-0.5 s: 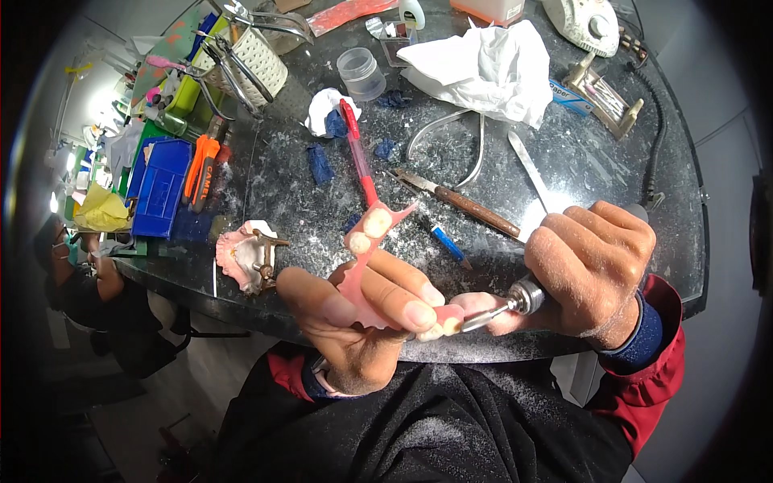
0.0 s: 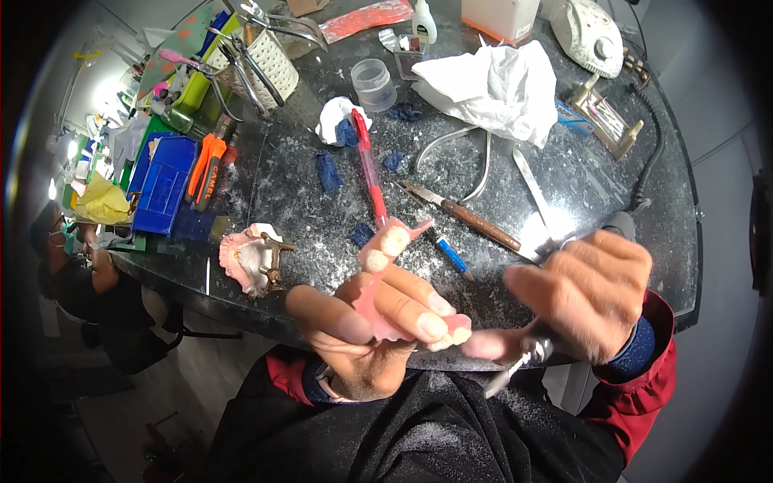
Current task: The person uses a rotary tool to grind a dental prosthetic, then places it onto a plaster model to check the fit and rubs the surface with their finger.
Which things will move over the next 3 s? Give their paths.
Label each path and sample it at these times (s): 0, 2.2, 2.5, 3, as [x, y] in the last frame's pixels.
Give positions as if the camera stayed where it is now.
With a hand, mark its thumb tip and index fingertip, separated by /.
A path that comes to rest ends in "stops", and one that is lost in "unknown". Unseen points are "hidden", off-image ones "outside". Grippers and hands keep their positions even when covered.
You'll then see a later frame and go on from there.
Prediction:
pink partial denture: [370, 307] [453, 273] stops
rotary grinding handpiece: [540, 342] [526, 287] [527, 287] [532, 307]
left hand: [451, 333]/[361, 308] [452, 337]/[448, 269] stops
right hand: [466, 339]/[526, 281] [487, 353]/[505, 219] [490, 354]/[506, 228] [494, 356]/[524, 252]

